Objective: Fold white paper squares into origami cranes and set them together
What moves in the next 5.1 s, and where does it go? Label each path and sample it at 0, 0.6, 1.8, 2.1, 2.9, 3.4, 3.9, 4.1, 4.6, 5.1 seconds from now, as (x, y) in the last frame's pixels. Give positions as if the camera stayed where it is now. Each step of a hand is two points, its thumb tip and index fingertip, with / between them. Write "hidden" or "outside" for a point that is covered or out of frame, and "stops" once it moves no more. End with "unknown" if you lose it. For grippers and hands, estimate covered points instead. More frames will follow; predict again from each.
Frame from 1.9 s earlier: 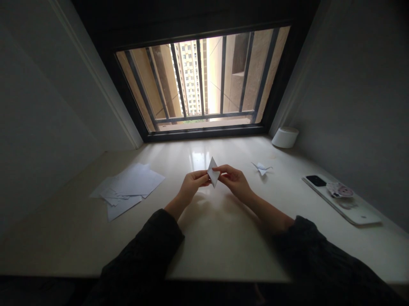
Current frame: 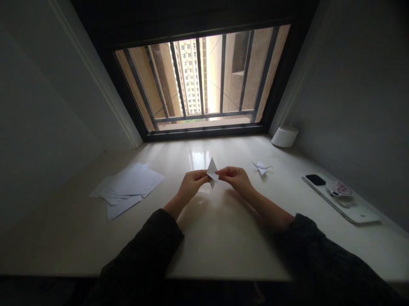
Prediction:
left hand: (213, 177)/(214, 172) (213, 178)/(215, 174) (213, 176)/(214, 176) (213, 175)/(215, 178) (211, 173)/(213, 175) (211, 173)/(213, 177) (215, 174)/(215, 175) (212, 174)/(213, 175) (209, 172)/(211, 171) (204, 167)/(209, 170)
right hand: (216, 177)/(216, 173) (215, 180)/(212, 175) (217, 174)/(216, 172) (218, 171)/(216, 169) (216, 174)/(214, 171) (214, 177)/(214, 184) (213, 178)/(214, 186) stops

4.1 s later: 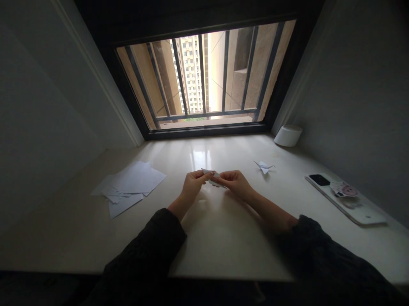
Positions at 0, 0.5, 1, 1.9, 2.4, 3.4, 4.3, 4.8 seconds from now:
left hand: (214, 173)/(215, 175) (210, 172)/(212, 171) (205, 166)/(210, 169) (209, 168)/(210, 173) (209, 169)/(210, 175) (206, 166)/(209, 173) (213, 171)/(212, 166) (210, 170)/(211, 173)
right hand: (214, 179)/(213, 184) (213, 180)/(212, 184) (212, 181)/(212, 185) (212, 178)/(212, 184) (212, 180)/(215, 186) (213, 180)/(215, 186) (218, 171)/(218, 178) (219, 173)/(223, 167)

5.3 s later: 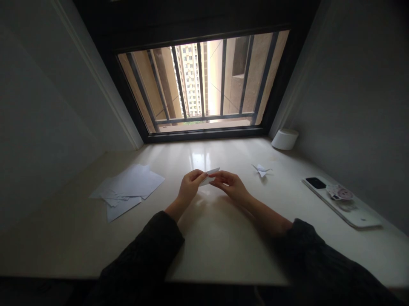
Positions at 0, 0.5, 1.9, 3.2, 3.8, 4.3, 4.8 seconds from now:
partly folded white origami paper: (209, 176) (210, 177) (215, 173) (214, 171) stops
left hand: (207, 173)/(207, 179) (208, 173)/(207, 180) (214, 177)/(213, 174) (214, 178)/(208, 164) (212, 176)/(210, 170) stops
right hand: (212, 184)/(209, 176) (211, 187)/(209, 177) (218, 175)/(219, 176) (219, 174)/(220, 175) stops

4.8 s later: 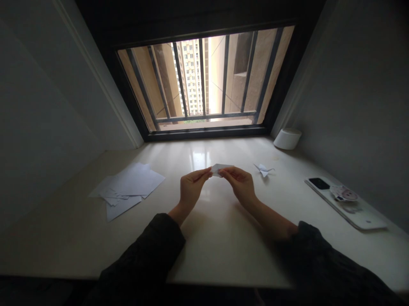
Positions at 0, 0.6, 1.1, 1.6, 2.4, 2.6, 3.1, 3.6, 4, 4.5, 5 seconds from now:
partly folded white origami paper: (217, 169) (217, 169) (218, 168) (217, 169) (216, 171) (216, 171) (216, 172) (219, 172) (220, 172) (221, 170) (227, 169)
left hand: (212, 174)/(210, 168) (212, 175)/(210, 168) (214, 177)/(209, 166) (213, 176)/(209, 166) (217, 178)/(213, 168) (216, 177)/(213, 170) (218, 180)/(214, 168) (218, 181)/(213, 167) (219, 182)/(214, 169) (218, 181)/(215, 168) (225, 189)/(221, 171)
right hand: (221, 173)/(220, 172) (221, 172)/(221, 169) (221, 172)/(222, 168) (221, 173)/(221, 169) (219, 175)/(221, 172) (220, 176)/(221, 172) (220, 175)/(221, 172) (223, 172)/(224, 170) (226, 169)/(226, 169) (224, 171)/(232, 170) (231, 166)/(234, 168)

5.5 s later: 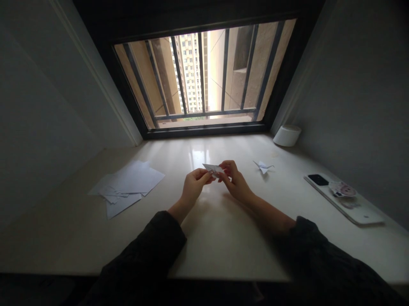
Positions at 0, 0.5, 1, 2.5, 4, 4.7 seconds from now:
left hand: (213, 172)/(214, 173) (214, 174)/(213, 163) (215, 175)/(214, 166) (214, 175)/(215, 172) (211, 172)/(209, 174) (209, 173)/(208, 172)

